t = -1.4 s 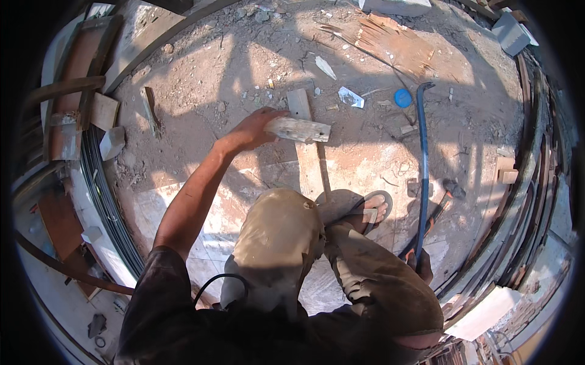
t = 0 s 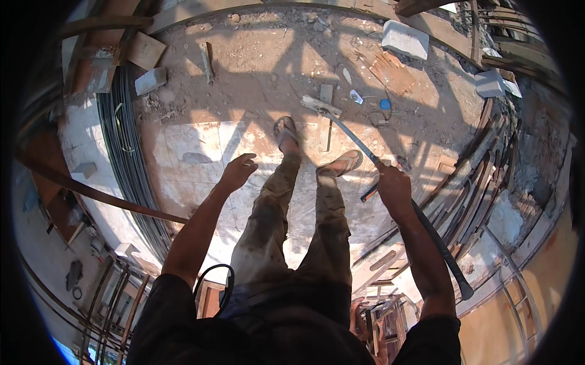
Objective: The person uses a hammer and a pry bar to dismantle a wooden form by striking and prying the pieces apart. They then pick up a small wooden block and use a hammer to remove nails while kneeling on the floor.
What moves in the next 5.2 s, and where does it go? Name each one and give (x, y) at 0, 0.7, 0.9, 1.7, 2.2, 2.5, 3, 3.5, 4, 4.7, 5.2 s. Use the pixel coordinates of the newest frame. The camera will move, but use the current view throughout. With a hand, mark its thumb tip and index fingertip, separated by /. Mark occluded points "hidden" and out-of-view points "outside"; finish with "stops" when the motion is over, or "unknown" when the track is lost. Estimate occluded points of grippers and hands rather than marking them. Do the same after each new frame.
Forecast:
long blue-black steel pry bar: (388, 175) (388, 182) (377, 181) (342, 178) (332, 178) (339, 182) (349, 180) (340, 184) (332, 180) (326, 183) (343, 185)
small pale wooden block: (321, 107) (321, 107) (321, 107) (321, 107) (321, 107) (321, 107) (321, 107) (319, 111) (331, 112) stops
left hand: (255, 166)/(253, 156) (238, 167)/(236, 157) (245, 158)/(242, 147) (256, 108)/(255, 102) (243, 121)/(243, 114) (239, 139)/(239, 131) (287, 100)/(299, 81) (302, 106)/(309, 90) (325, 105)/(325, 93) (323, 105)/(323, 92) (315, 97)/(314, 83)
right hand: (382, 175)/(378, 162) (379, 181)/(378, 177) (374, 180)/(374, 175) (343, 200)/(349, 195) (331, 202)/(337, 190) (339, 205)/(344, 194) (347, 213)/(353, 205) (338, 231)/(344, 224) (333, 227)/(339, 217) (329, 216)/(334, 212) (347, 200)/(350, 200)

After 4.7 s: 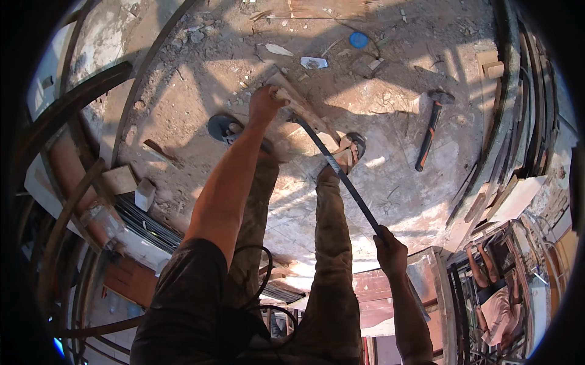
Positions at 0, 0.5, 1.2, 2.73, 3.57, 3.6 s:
long blue-black steel pry bar: (355, 194) (382, 174) (392, 174) (381, 213) (354, 279) (354, 281)
small pale wooden block: (298, 108) (298, 108) (316, 115) (316, 115) (251, 94) (251, 91)
left hand: (288, 101)/(277, 87) (269, 104)/(256, 89) (223, 147)/(216, 137) (249, 133)/(245, 121) (210, 97)/(229, 98) (207, 96)/(227, 95)
right hand: (377, 237)/(382, 226) (396, 191)/(401, 187) (396, 182)/(405, 182) (379, 209)/(380, 210) (350, 292)/(347, 284) (349, 294)/(346, 282)

